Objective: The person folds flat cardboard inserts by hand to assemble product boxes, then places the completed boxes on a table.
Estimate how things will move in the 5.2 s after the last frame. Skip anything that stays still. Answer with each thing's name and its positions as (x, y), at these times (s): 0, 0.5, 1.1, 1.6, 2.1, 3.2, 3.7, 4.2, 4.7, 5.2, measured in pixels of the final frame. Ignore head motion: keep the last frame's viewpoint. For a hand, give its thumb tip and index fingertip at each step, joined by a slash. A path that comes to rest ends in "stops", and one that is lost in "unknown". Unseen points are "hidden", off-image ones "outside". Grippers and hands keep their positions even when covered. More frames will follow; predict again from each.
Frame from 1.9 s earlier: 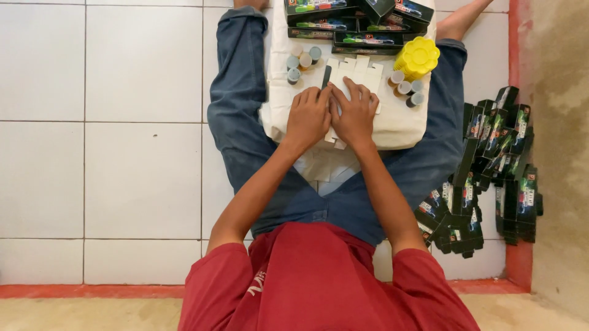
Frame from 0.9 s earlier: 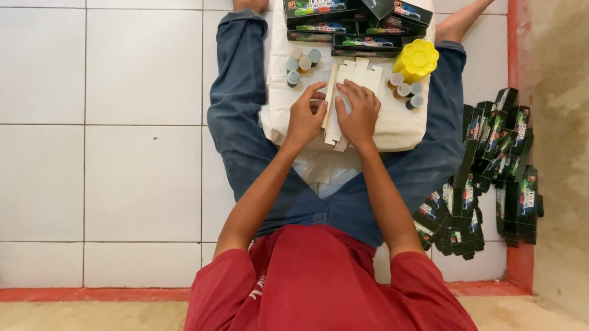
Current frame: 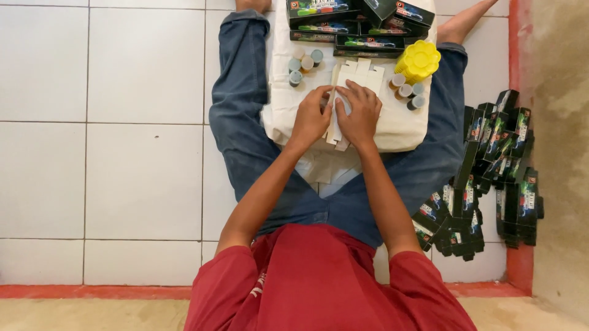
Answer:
left hand: (331, 107)/(334, 89) (327, 106)/(326, 88) (327, 96)/(326, 90) (321, 96)/(323, 78) (330, 95)/(336, 73) (330, 109)/(334, 84) (331, 121)/(332, 97) (338, 140)/(328, 109) (336, 159)/(327, 124) (338, 164)/(328, 130)

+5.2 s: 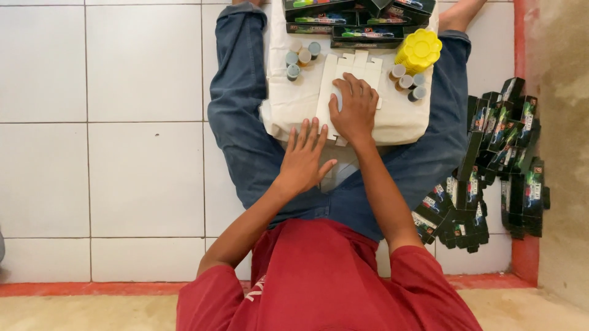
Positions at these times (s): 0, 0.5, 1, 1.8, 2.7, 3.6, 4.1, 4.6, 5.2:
black printed cardboard box with white inside: (349, 96) (351, 97) (351, 96) (348, 98) (339, 96) (344, 103) stops
left hand: (336, 161)/(325, 126) (337, 146)/(328, 114) (342, 119)/(332, 90) (346, 84)/(333, 64) (332, 80)/(336, 59) (342, 84)/(343, 63) (339, 74)/(345, 63) (345, 72)/(352, 68) (345, 76)/(351, 76)
right hand: (334, 96)/(335, 83) (334, 96)/(336, 84) (332, 95)/(335, 83) (336, 96)/(337, 90) (338, 87)/(335, 77) (370, 73)/(375, 60) (371, 67)/(366, 61) (365, 71)/(361, 69) (361, 73)/(355, 69)

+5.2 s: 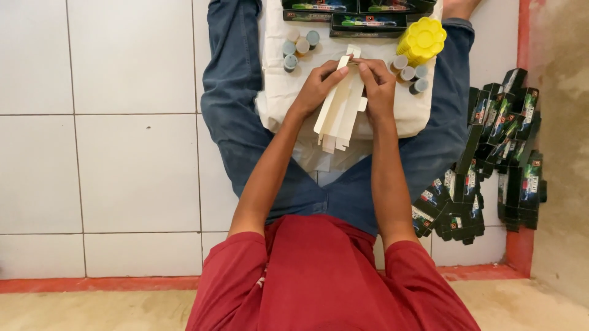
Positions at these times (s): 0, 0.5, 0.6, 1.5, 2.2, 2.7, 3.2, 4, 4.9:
black printed cardboard box with white inside: (342, 103) (341, 102) (343, 103) (334, 99) (334, 99) (341, 96) (336, 92) (342, 94) (350, 46)
left hand: (344, 71)/(350, 70) (345, 76)/(349, 59) (347, 78)/(350, 58) (336, 70)/(345, 63) (330, 64)/(343, 66) (336, 71)/(351, 64) (342, 86)/(348, 61) (349, 85)/(350, 65) (347, 81)/(344, 63)
right hand: (361, 68)/(355, 63) (357, 67)/(353, 61) (358, 66)/(353, 62) (374, 61)/(362, 61) (364, 68)/(362, 58) (361, 69)/(367, 64) (361, 67)/(362, 59) (353, 71)/(355, 69) (365, 67)/(373, 55)

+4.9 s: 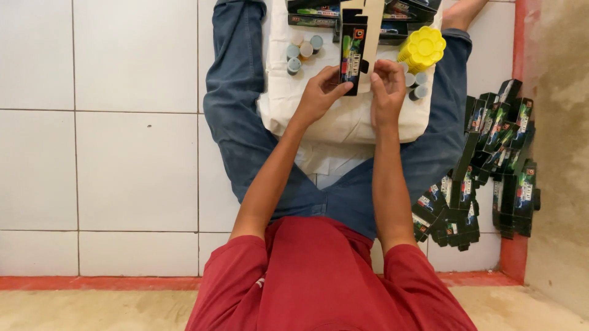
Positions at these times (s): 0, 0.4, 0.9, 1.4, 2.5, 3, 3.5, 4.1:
black printed cardboard box with white inside: (357, 51) (359, 50) (368, 62) (375, 58) (346, 102) (348, 104) (344, 106) (340, 106)
left hand: (353, 85)/(351, 67) (350, 86)/(348, 64) (348, 92)/(356, 81) (347, 90)/(354, 71) (336, 77)/(338, 61) (338, 75)/(339, 65) (343, 76)/(344, 65) (344, 75)/(346, 62)
right hand: (371, 72)/(379, 60) (366, 72)/(368, 69) (381, 48)/(400, 30) (392, 47)/(411, 21) (360, 67)/(360, 66) (363, 71)/(359, 62) (359, 73)/(355, 67) (359, 72)/(353, 67)

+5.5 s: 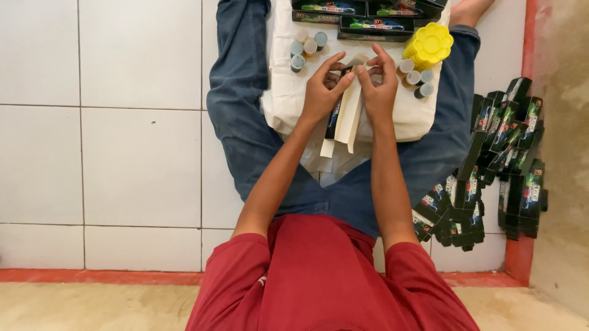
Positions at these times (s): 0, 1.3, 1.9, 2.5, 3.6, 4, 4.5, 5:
black printed cardboard box with white inside: (345, 107) (341, 113) (342, 115) (350, 114) (342, 65) (351, 71) (355, 86) (346, 89)
left hand: (351, 79)/(345, 54) (346, 76)/(352, 75) (348, 80)/(349, 80) (350, 78)/(353, 68) (325, 89)/(308, 68) (335, 100)/(318, 79) (350, 116)/(332, 72) (353, 90)/(358, 72)
right hand: (358, 70)/(372, 46) (353, 81)/(353, 74) (353, 84)/(356, 77) (362, 77)/(363, 66) (389, 67)/(392, 52) (377, 66)/(386, 58) (375, 68)/(379, 67) (370, 75)/(375, 73)

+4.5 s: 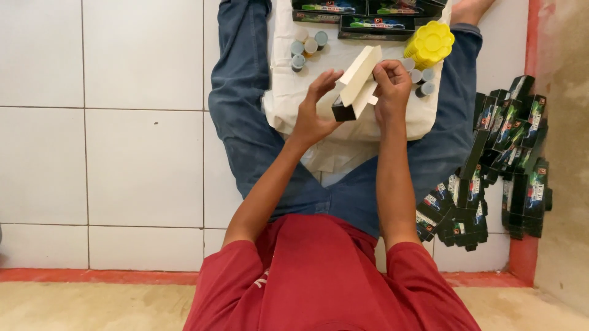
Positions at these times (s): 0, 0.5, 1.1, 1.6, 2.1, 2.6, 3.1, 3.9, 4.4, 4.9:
black printed cardboard box with white inside: (356, 85) (347, 88) (351, 88) (349, 84) (343, 73) (337, 77) (337, 74) (332, 78) stops
left hand: (351, 115)/(332, 71) (354, 89)/(359, 71) (353, 92)/(358, 70) (348, 88)/(354, 69) (325, 98)/(322, 79) (314, 102)/(304, 80) (317, 108)/(300, 82) (306, 88)/(294, 77) (300, 87)/(292, 75) (301, 86)/(295, 69)
right hand: (376, 67)/(380, 66) (371, 74)/(376, 72) (368, 75)/(372, 73) (370, 75)/(372, 75) (375, 68)/(378, 72) (371, 72)/(375, 71) (367, 75)/(374, 55) (366, 65)/(368, 62) (362, 70)/(365, 57) (360, 71)/(366, 51)

